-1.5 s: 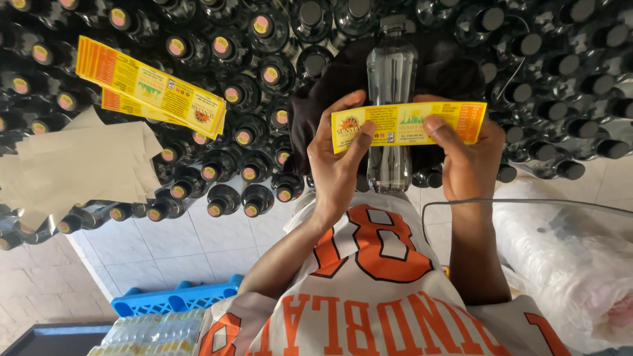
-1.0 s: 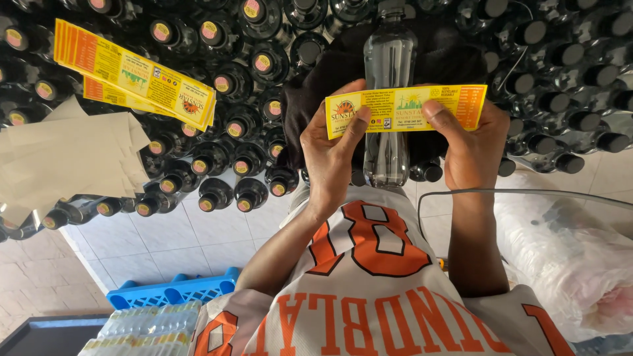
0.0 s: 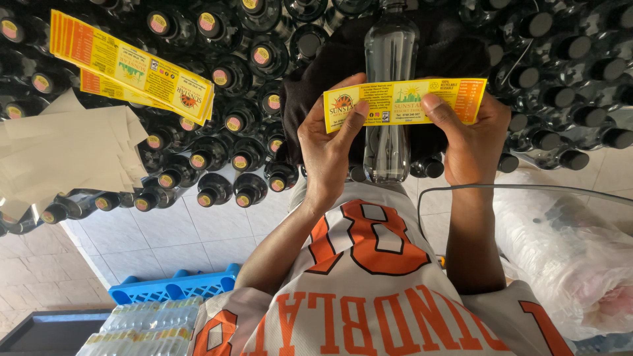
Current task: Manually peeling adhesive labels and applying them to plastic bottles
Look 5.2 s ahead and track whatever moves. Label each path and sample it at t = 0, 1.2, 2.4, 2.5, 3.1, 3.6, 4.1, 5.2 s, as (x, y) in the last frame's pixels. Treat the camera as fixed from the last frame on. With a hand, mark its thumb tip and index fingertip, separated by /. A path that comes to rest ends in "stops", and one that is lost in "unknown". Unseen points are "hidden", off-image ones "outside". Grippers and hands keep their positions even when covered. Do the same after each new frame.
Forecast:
clear plastic bottle with black cap: (390, 89) (387, 91) (619, 87) (611, 94) (424, 135) (389, 143) (396, 126) (419, 118)
yellow adhesive label: (405, 103) (401, 98) (537, 145) (527, 154) (450, 173) (420, 180) (429, 167) (434, 145)
left hand: (367, 103)/(358, 78) (369, 97)/(363, 92) (527, 217)/(533, 198) (519, 212)/(524, 182) (377, 132)/(414, 104) (358, 182)/(375, 92) (382, 186)/(395, 91) (450, 173)/(405, 67)
right hand: (421, 96)/(435, 93) (406, 91)/(421, 96) (440, 134)/(506, 89) (446, 125)/(514, 89) (420, 161)/(522, 124) (398, 166)/(491, 123) (383, 194)/(444, 108) (406, 178)/(501, 108)

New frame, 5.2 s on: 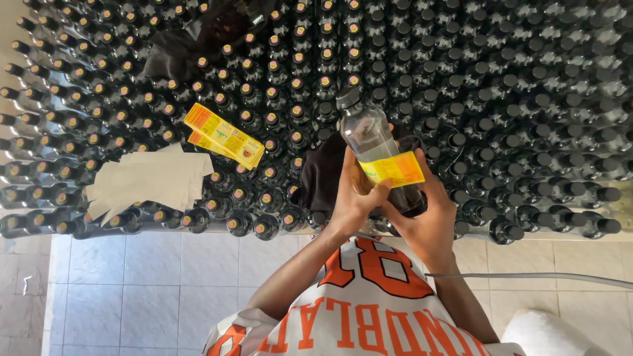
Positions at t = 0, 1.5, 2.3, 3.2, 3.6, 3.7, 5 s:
clear plastic bottle with black cap: (380, 153) (380, 151) (388, 151) (385, 154) (398, 155) (404, 151) outside
yellow adhesive label: (390, 170) (391, 167) (399, 165) (398, 165) (408, 167) (415, 168) outside
left hand: (396, 180)/(371, 128) (399, 164)/(377, 124) (408, 183)/(384, 138) (403, 165)/(386, 138) (429, 180)/(402, 148) (439, 186)/(412, 153) (559, 238)/(583, 187)
right hand: (377, 197)/(422, 151) (386, 184)/(432, 161) (395, 181)/(436, 163) (391, 185)/(430, 167) (420, 180)/(444, 168) (433, 180)/(455, 167) outside

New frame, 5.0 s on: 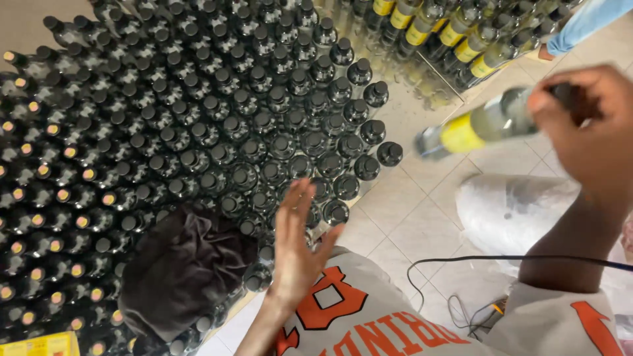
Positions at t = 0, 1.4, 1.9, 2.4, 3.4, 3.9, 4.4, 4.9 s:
clear plastic bottle with black cap: hidden hidden hidden hidden (155, 275) (154, 269) (143, 277) (165, 260)
left hand: (339, 225)/(307, 188) (201, 255)/(181, 252) (168, 273)/(136, 262) (152, 281)/(109, 274) (117, 312)/(107, 309) stops
right hand: (531, 97)/(539, 86) (378, 109)/(377, 74) unknown

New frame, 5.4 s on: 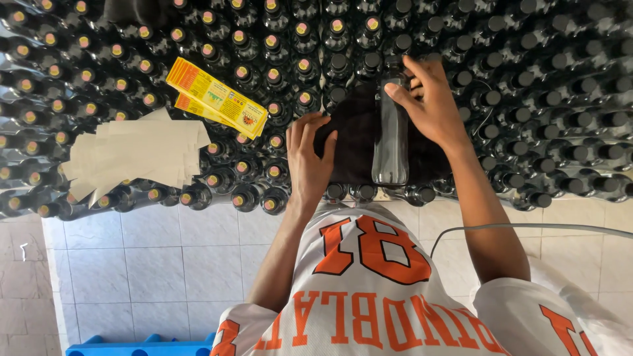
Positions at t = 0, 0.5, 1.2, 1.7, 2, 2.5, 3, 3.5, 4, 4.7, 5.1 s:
yellow adhesive label: (220, 98) (220, 98) (220, 98) (221, 105) (253, 96) (463, 167) (433, 178) (430, 169) (404, 177) (433, 154) (441, 172)
white label backing paper: hidden hidden hidden hidden hidden (461, 165) (432, 175) (429, 166) (404, 176) (432, 149) (391, 189)
left hand: (333, 132)/(328, 119) (463, 113)/(457, 78) (299, 104)/(277, 74) (260, 129)/(253, 120) (265, 134)/(266, 124) (422, 176)/(415, 158) (418, 174)/(418, 161) (402, 165)/(402, 143) (396, 167)/(371, 136) (416, 212)/(429, 170) (403, 200)/(404, 172)
right hand: (391, 89)/(405, 56) (382, 195)/(355, 120) (438, 173)/(397, 162) (484, 152)/(453, 145) (453, 153)/(446, 138) (410, 177)/(430, 147) (413, 186)/(421, 154) (472, 149)/(474, 143) (477, 188)/(473, 158) (465, 172)/(468, 166) (403, 195)/(403, 190)

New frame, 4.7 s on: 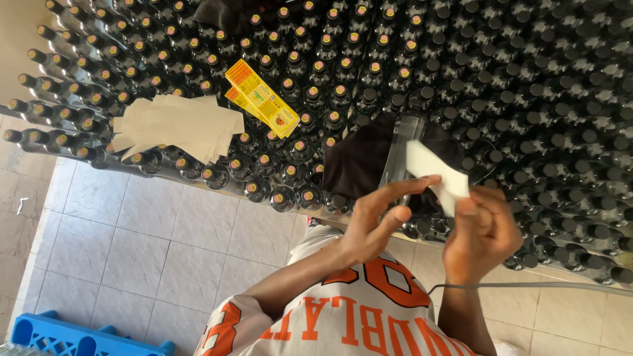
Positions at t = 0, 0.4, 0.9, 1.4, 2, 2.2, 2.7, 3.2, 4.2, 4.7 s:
yellow adhesive label: (437, 173) (438, 188) (405, 187) (394, 177) (389, 180) (395, 168) (482, 153) (380, 179) (407, 180) (416, 170)
white label backing paper: (437, 173) (395, 198) (389, 193) (383, 189) (367, 170) (287, 141) (173, 123) hidden hidden hidden
left hand: (414, 210)/(432, 181) (404, 206)/(410, 184) (388, 197)/(402, 188) (388, 190)/(396, 178) (346, 161)/(359, 163) (237, 129)/(257, 143) (136, 113)/(129, 109) (363, 175)/(378, 164) (399, 199)/(403, 146) (397, 185)/(389, 175)
right hand: (462, 200)/(465, 198) (405, 200)/(406, 196) (401, 200)/(398, 195) (400, 189)/(396, 181) (406, 189)/(405, 187) (455, 189)/(453, 193) (519, 172)/(523, 166) (406, 221)/(389, 218) (411, 199)/(417, 192) (429, 193)/(430, 187)

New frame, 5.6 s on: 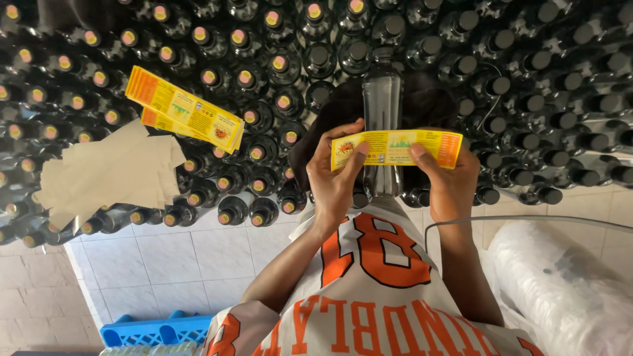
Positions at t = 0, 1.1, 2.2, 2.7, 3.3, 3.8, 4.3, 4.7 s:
clear plastic bottle with black cap: (383, 121) (381, 121) (382, 121) (381, 122) (429, 100) (476, 109) (472, 114) (431, 144)
yellow adhesive label: (396, 148) (392, 129) (393, 129) (392, 130) (430, 140) (459, 168) (450, 171) (428, 205)
left hand: (372, 144)/(364, 133) (368, 125)/(362, 113) (370, 126)/(364, 122) (369, 126)/(362, 128) (395, 135)/(379, 140) (433, 170)/(407, 113) (430, 214)/(424, 194) (387, 192)/(400, 183)
right hand: (407, 145)/(417, 142) (402, 121)/(409, 119) (404, 125)/(408, 118) (398, 128)/(409, 127) (438, 157)/(456, 123) (400, 187)/(422, 127) (403, 163)/(428, 139) (392, 179)/(453, 136)

